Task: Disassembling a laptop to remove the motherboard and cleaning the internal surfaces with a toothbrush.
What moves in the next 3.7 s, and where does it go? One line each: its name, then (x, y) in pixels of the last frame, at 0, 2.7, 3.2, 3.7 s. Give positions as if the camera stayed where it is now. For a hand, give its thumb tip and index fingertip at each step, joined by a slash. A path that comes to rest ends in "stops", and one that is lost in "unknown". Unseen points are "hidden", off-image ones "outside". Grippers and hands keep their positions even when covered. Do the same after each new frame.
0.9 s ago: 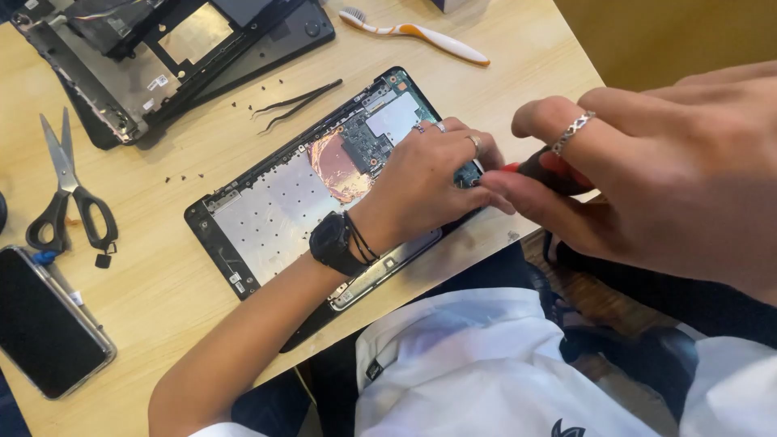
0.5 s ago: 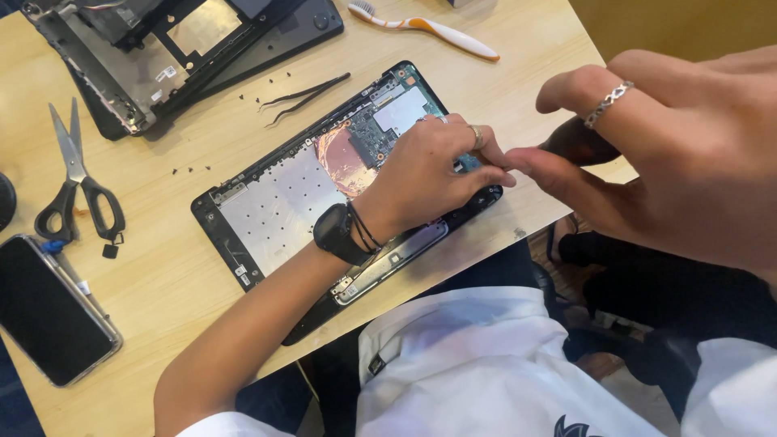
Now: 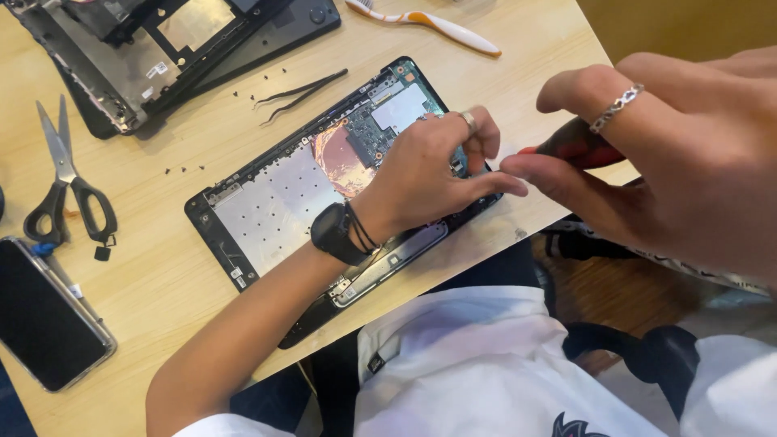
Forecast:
red and black screwdriver: (568, 147) hidden (616, 164) (613, 165)
left hand: (526, 193)/(486, 156) (476, 168)/(479, 165) stops

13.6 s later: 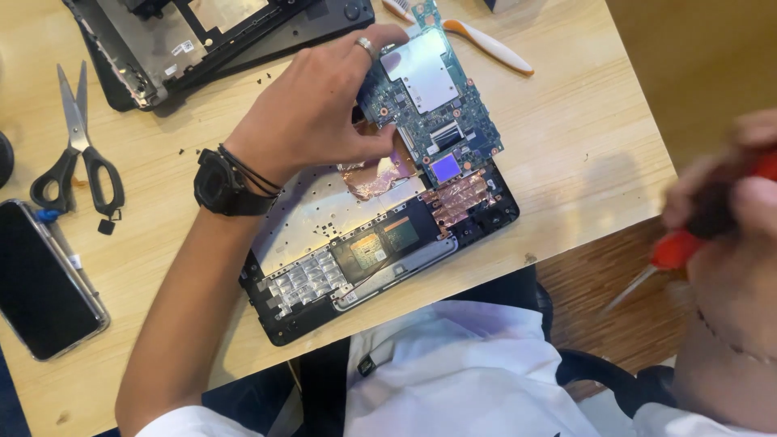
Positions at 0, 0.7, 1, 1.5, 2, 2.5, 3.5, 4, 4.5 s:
red and black screwdriver: hidden (478, 162) (478, 165) (477, 170) (478, 161) (476, 146) (482, 174) (478, 174) (460, 191)
left hand: (400, 129)/(381, 69) (385, 135)/(409, 55) (390, 136)/(410, 60) (390, 140)/(407, 64) (398, 154)/(406, 70) (398, 148)/(408, 64) stops

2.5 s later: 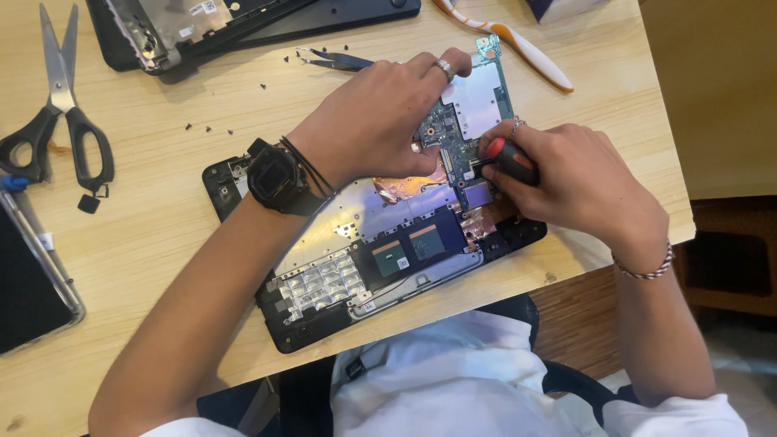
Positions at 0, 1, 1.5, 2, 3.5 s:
red and black screwdriver: (516, 164) (517, 193) (514, 193) (496, 208) (520, 242)
green laptop motherboard: (476, 113) (476, 120) (479, 119) (478, 119) (501, 96)
left hand: (435, 156)/(462, 71) (432, 149)/(460, 73) (433, 150)/(462, 73) (436, 153)/(463, 67) (424, 122)/(476, 48)
right hand: (494, 174)/(490, 151) (474, 177)/(509, 179) (478, 175)/(501, 173) (478, 193)/(484, 179) (494, 219)/(512, 180)

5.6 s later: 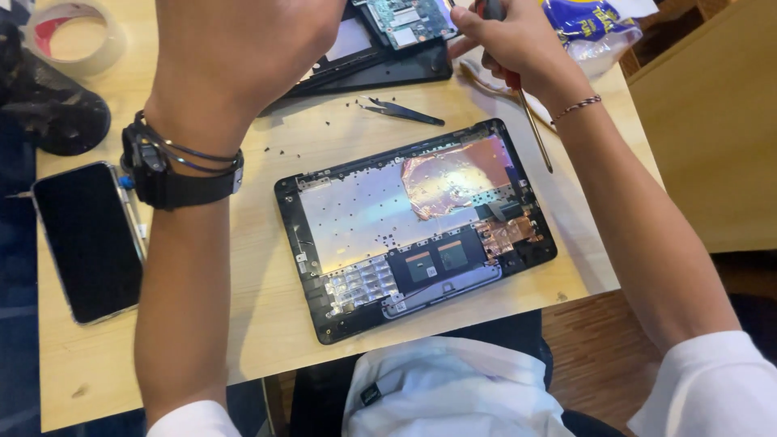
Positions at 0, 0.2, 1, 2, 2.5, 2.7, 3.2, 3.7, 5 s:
red and black screwdriver: (514, 80) (549, 62) (558, 164) (546, 173) stops
green laptop motherboard: (407, 18) (433, 28) stops
white and orange toothbrush: (500, 92) (500, 92) (500, 92) (504, 88) (530, 65) (559, 109) (573, 156) (561, 160) (577, 149)
right hand: (457, 18)/(462, 27) (502, 65)/(502, 65) (562, 175)/(565, 132) (493, 99)/(501, 82) (529, 66)/(533, 63) (546, 107)/(537, 108) (549, 175)/(548, 175) (532, 177)/(537, 179) (541, 167)/(541, 172)

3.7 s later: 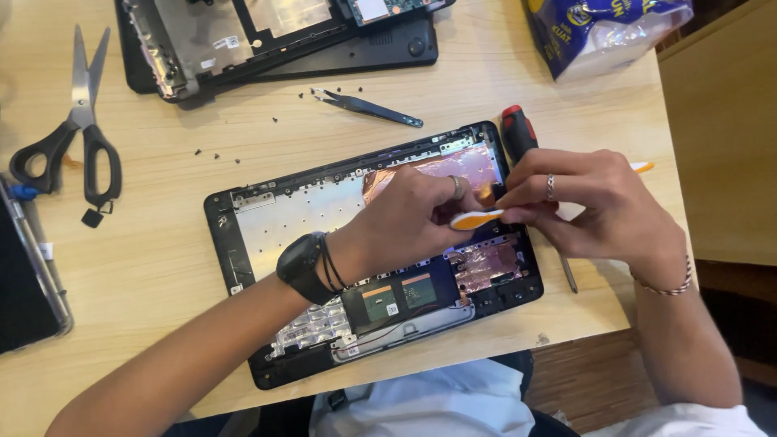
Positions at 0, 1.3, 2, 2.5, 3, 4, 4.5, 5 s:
white and orange toothbrush: (546, 198) (571, 185) (558, 194) (555, 197) (576, 195) (570, 192) (577, 195) (585, 194)
right hand: (511, 209)/(517, 212) (523, 199)/(523, 202) (521, 203)/(524, 210) (515, 205)/(514, 211) (526, 206)/(528, 210) (533, 199)/(535, 208) (530, 210)/(534, 213) (543, 199)/(550, 210)

